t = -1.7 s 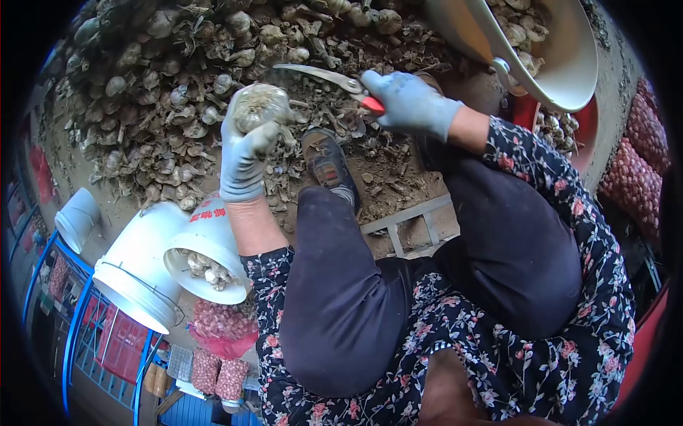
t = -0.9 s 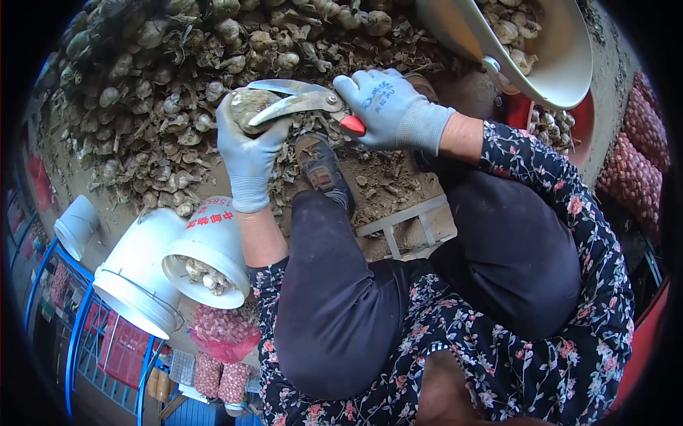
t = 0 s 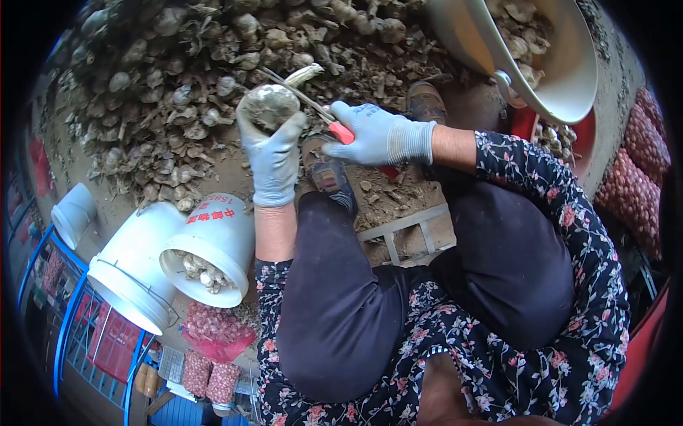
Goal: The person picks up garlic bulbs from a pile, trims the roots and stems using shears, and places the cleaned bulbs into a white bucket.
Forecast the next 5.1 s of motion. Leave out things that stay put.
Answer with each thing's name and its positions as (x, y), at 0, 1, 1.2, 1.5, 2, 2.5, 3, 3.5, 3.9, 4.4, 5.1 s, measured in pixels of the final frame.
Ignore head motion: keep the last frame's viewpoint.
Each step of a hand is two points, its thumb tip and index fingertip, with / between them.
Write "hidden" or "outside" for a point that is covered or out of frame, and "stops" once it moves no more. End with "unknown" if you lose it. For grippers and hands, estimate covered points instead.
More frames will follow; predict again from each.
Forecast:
red-handled shears: (327, 118) (351, 98) (350, 105) (314, 92) (314, 100) (355, 111) (331, 123) (350, 112) (350, 108) (361, 111) (332, 106)
garlic bulb: hidden hidden (171, 101) (217, 105) (241, 101) (234, 107) (268, 113) hidden hidden hidden hidden
garlic bulb: hidden hidden hidden hidden hidden hidden hidden hidden hidden (223, 138) (263, 111)
left hand: (296, 117)/(257, 91) (168, 89)/(140, 101) (183, 97)/(160, 96) (239, 110)/(212, 86) (273, 102)/(234, 89) (253, 120)/(235, 84) (251, 109)/(265, 93) (172, 253)/(158, 258) (252, 89)/(233, 79) (233, 133)/(218, 127) (282, 117)/(264, 98)
right hand: (328, 152)/(346, 126) (349, 125)/(361, 113) (352, 129)/(361, 111) (338, 112)/(338, 86) (337, 126)/(338, 97) (362, 146)/(361, 125) (334, 158)/(333, 125) (351, 142)/(367, 143) (352, 139)/(365, 138) (362, 139)/(374, 133) (353, 126)/(352, 100)

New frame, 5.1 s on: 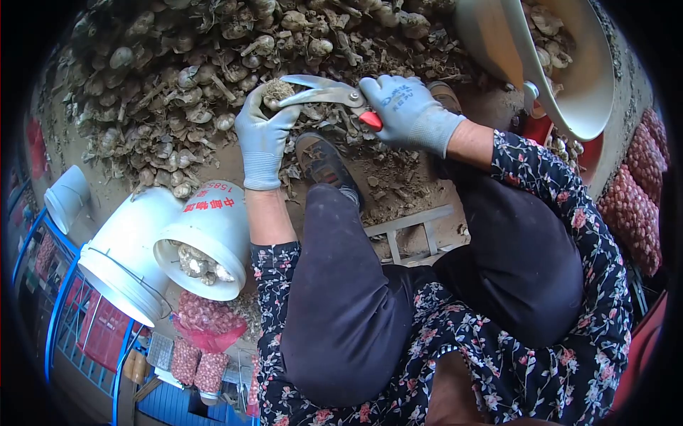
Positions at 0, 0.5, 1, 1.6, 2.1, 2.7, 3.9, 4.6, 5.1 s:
red-handled shears: (351, 97) (349, 105) (356, 104) (378, 107) (377, 112) (377, 116) (379, 111) (330, 113) (324, 111)
garlic bulb: (276, 96) (282, 99) (295, 98) (269, 114) hidden hidden hidden hidden hidden
garlic bulb: (224, 121) (224, 121) (224, 121) (224, 121) (224, 121) (224, 121) (148, 177) (236, 136) (249, 121)
left hand: (297, 104)/(278, 83) (301, 107)/(283, 88) (316, 106)/(300, 86) (277, 114)/(262, 117) (235, 123)/(218, 117) (241, 127)/(223, 125) (152, 173)/(142, 173) (256, 135)/(240, 120) (278, 130)/(238, 104)
right hand: (371, 119)/(372, 92) (374, 131)/(371, 105) (378, 129)/(378, 103) (387, 134)/(394, 112) (384, 140)/(393, 117) (385, 142)/(394, 120) (387, 139)/(396, 116) (355, 132)/(350, 109) (342, 138)/(344, 101)

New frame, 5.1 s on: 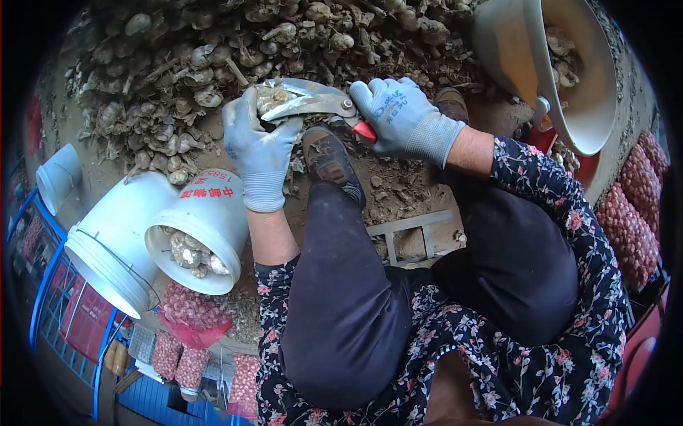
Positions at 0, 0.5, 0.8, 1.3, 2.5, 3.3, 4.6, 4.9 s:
red-handled shears: (344, 104) (376, 115) (350, 108) (367, 115) (345, 114) (352, 123) (371, 123) (361, 120)
garlic bulb: (273, 103) (273, 103) (294, 101) hidden hidden hidden hidden hidden
garlic bulb: (208, 97) (208, 97) (208, 97) (208, 97) (208, 97) (208, 97) (241, 124) (242, 113)
left hand: (296, 118)/(259, 86) (285, 111)/(275, 85) (306, 109)/(288, 84) (172, 194)/(150, 201) (307, 127)/(274, 103) (302, 122)/(292, 104) (257, 132)/(226, 120) (264, 117)/(233, 104)
right hand: (360, 133)/(365, 96) (377, 144)/(381, 118) (350, 142)/(358, 124) (369, 144)/(383, 136) (367, 136)/(368, 106) (358, 158)/(363, 138) (374, 152)/(387, 136) (379, 141)/(382, 122)

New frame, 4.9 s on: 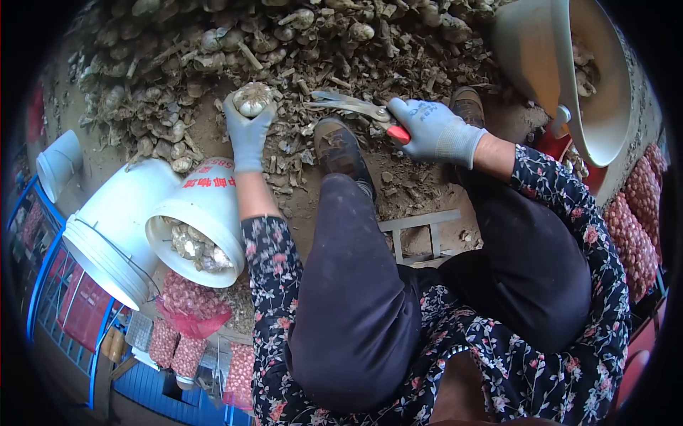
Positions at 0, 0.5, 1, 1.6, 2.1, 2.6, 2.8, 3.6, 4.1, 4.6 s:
red-handled shears: (379, 114) (365, 94) (377, 92) (397, 101) (396, 114) (398, 114) (400, 103) (405, 112) (411, 104) (403, 122)
garlic bulb: (253, 100) (280, 87) (312, 67) (308, 98) (325, 110) (320, 110) (321, 108) (317, 109) (323, 100) (284, 122)
left hand: (276, 105)/(244, 90) (317, 93)/(251, 74) (346, 79)/(282, 49) (336, 117)/(293, 78) (348, 129)/(322, 85) (345, 129)/(313, 86) (339, 131)/(316, 86) (345, 123)/(315, 86) (342, 119)/(319, 80) (242, 143)/(269, 89)
right hand: (396, 136)/(400, 117) (380, 125)/(391, 88) (391, 128)/(397, 92) (414, 127)/(414, 96) (417, 143)/(419, 116) (419, 135)/(418, 107) (422, 135)/(424, 110) (422, 141)/(425, 112) (417, 135)/(425, 117) (402, 164)/(404, 155)

